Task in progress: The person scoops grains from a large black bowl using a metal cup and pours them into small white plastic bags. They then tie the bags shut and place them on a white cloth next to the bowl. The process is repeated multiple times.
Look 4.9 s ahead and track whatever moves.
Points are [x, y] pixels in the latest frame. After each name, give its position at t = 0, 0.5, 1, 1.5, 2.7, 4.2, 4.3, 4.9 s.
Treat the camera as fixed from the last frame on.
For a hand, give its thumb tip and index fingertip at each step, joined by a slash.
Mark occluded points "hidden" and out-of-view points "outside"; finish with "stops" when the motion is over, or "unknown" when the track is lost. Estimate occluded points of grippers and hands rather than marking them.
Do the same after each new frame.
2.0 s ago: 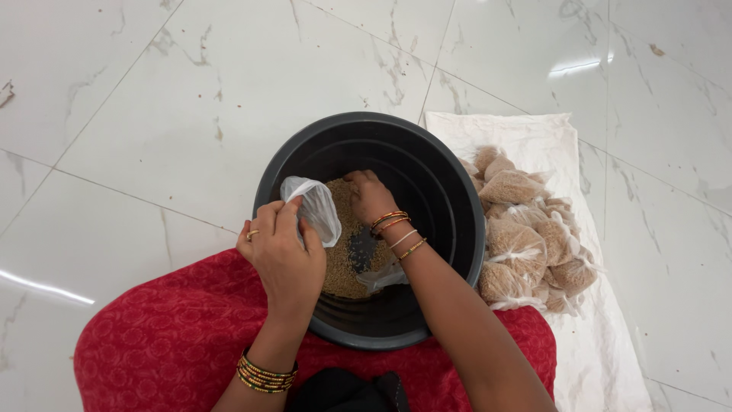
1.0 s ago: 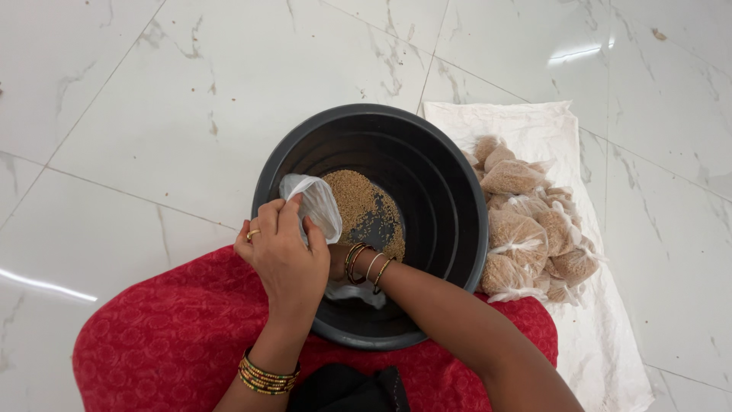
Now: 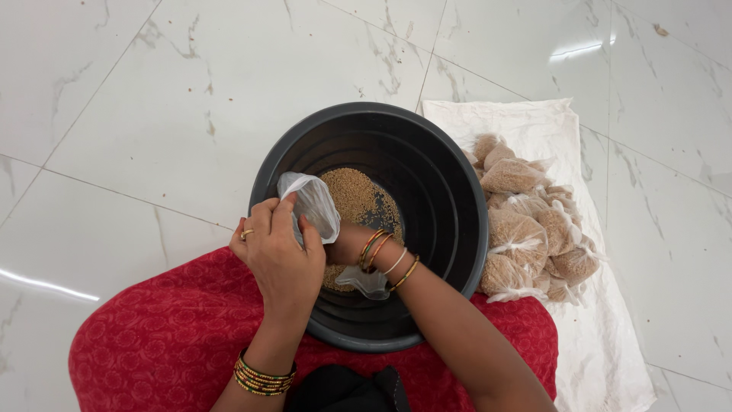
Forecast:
small metal cup: hidden hidden hidden hidden [379, 205] [391, 212] [380, 203] [368, 177]
small plastic bag for grain: [311, 205] [313, 207] [312, 203] [311, 201] [328, 207] [336, 216] [319, 207] [305, 201]
empty clear plastic bag: [365, 282] [373, 248] [395, 254] stops
left hand: [305, 219]/[291, 195] [304, 219]/[290, 197] [303, 217]/[286, 192] [303, 218]/[286, 191] [320, 221]/[316, 196] [316, 228]/[324, 188] [297, 221]/[299, 182] [288, 218]/[284, 178]
right hand: [321, 256]/[316, 248] [309, 283]/[304, 276] [322, 248]/[319, 245] [316, 226]/[314, 201] [374, 224]/[373, 181] [387, 224]/[377, 189] [382, 214]/[371, 189] [339, 193]/[342, 183]

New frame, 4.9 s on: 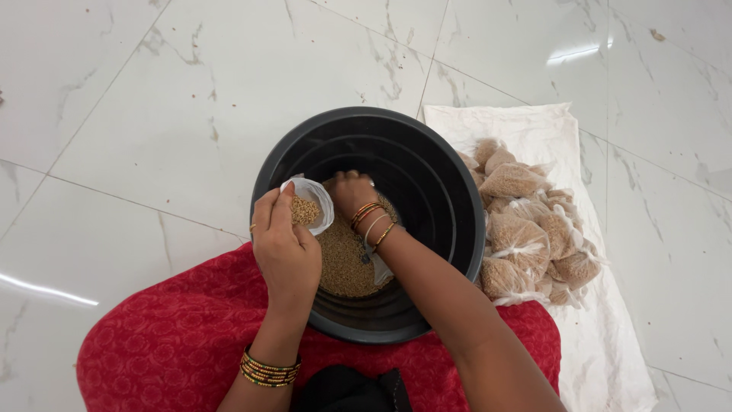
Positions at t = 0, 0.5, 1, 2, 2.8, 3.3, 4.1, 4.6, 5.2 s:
small metal cup: [368, 183] [347, 219] [322, 260] [319, 255] hidden hidden [336, 240] [340, 219] [350, 215]
small plastic bag for grain: [308, 207] [304, 207] [303, 208] [302, 209] [305, 209] [306, 211] [312, 207] [313, 204] [323, 205]
left hand: [291, 225]/[287, 186] [288, 226]/[283, 187] [285, 227]/[280, 188] [286, 225]/[279, 187] [289, 224]/[282, 187] [292, 226]/[285, 190] [299, 223]/[294, 189] [308, 224]/[305, 193] [314, 228]/[319, 192]
right hand: [341, 199]/[344, 189] [323, 270]/[322, 268] [338, 255]/[327, 261] [341, 290]/[333, 271] [332, 282]/[308, 242] [316, 271]/[309, 255] [338, 263]/[324, 223] [345, 241]/[329, 201] [349, 238]/[341, 191]

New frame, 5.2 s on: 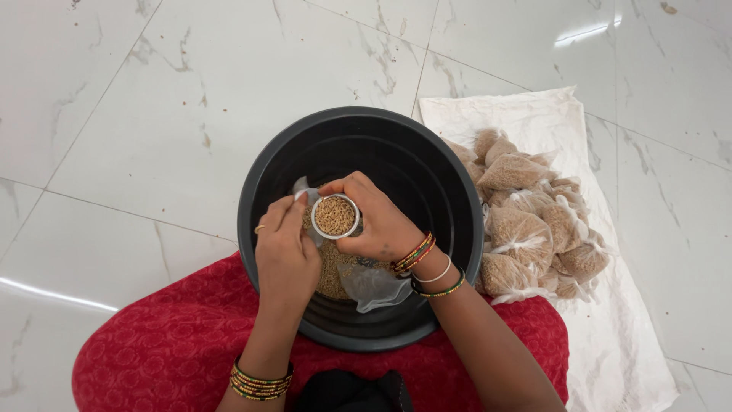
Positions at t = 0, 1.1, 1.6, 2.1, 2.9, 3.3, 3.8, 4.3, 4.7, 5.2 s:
small metal cup: [335, 216] [365, 198] [355, 209] hidden hidden hidden hidden [366, 219] stops
small plastic bag for grain: [307, 207] [313, 222] [312, 222] [315, 224] [323, 205] [320, 207] [367, 225] [362, 250] [370, 252] [364, 242]
left hand: [298, 231]/[302, 194] [297, 237]/[296, 200] [294, 237]/[294, 201] [295, 240]/[298, 204] [335, 245]/[318, 243] [327, 240]/[320, 220] [339, 239]/[329, 241] [328, 235]/[355, 220] [350, 242]/[354, 230] [336, 233]/[341, 231]
right hand: [335, 240]/[325, 192] [353, 217]/[366, 189] [361, 218]/[332, 205] [345, 229]/[305, 219] [340, 197]/[328, 178] [332, 200]/[326, 187] [387, 218]/[385, 209] [396, 250]/[393, 245] [407, 231]/[405, 226] [393, 244]/[385, 227]

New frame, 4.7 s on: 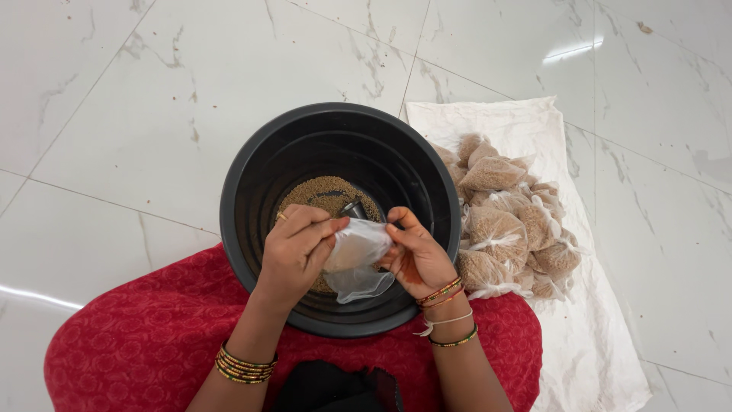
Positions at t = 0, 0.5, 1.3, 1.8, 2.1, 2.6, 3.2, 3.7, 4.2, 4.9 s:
left hand: [338, 232]/[342, 220] [324, 224]/[329, 222] [337, 230]/[328, 235] [338, 231]/[329, 239] [341, 236]/[331, 244] [334, 229]/[323, 241] [340, 234]/[331, 252] stops
right hand: [394, 226]/[393, 221] [381, 238]/[373, 221] [389, 236]/[390, 240] [397, 225]/[400, 225] [397, 224]/[401, 225] [368, 250]/[374, 252] [368, 253]/[368, 256] [368, 249]/[368, 252] [365, 246]/[363, 250] [365, 241]/[363, 246]

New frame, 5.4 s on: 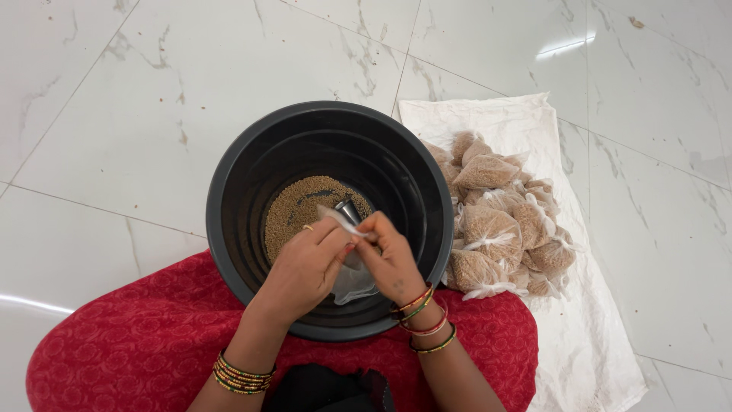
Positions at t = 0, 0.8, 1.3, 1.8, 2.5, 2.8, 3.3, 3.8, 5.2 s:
small plastic bag for grain: [347, 238] [347, 264] [338, 253] [346, 252] [349, 253] [348, 256] [337, 259] [331, 261] [536, 225]
left hand: [349, 248]/[347, 244] [341, 237]/[338, 241] [335, 232]/[337, 237] [342, 253]/[337, 234] [345, 253]/[347, 238] [346, 249]/[347, 232] [333, 240]/[336, 234] [329, 234]/[330, 228] [335, 231]/[336, 223]
right hand: [354, 238]/[358, 238] [346, 257]/[356, 253] [344, 249]/[350, 247] [344, 247]/[347, 240] [366, 240]/[352, 243] [362, 244]/[353, 244] [350, 255]/[356, 255] [351, 275]/[356, 273] [573, 211]/[575, 213]

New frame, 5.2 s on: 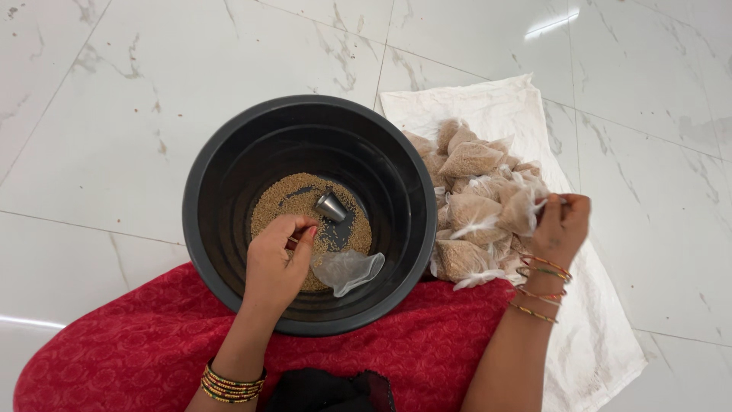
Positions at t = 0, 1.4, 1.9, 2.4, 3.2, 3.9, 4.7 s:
large black bowl: [309, 215] [307, 203] [309, 207] [304, 208] [302, 206] [301, 224] [298, 232]
small metal cup: [332, 207] [332, 207] [332, 207] [332, 207] [332, 207] [332, 207] [314, 219]
bunch of white plastic bags: hidden hidden hidden hidden hidden [317, 300] [291, 271]
left hand: [312, 232]/[314, 223] [213, 247]/[217, 239] [312, 279]/[306, 256] [352, 272]/[355, 259] [373, 267]/[361, 254] [281, 320]/[287, 298] [275, 250]/[284, 244]
right hand: [557, 195]/[559, 197] [379, 244]/[383, 231] [381, 245]/[384, 233] [377, 247]/[377, 237] [376, 243]/[375, 239] [407, 262]/[393, 265] [334, 226]/[320, 207]

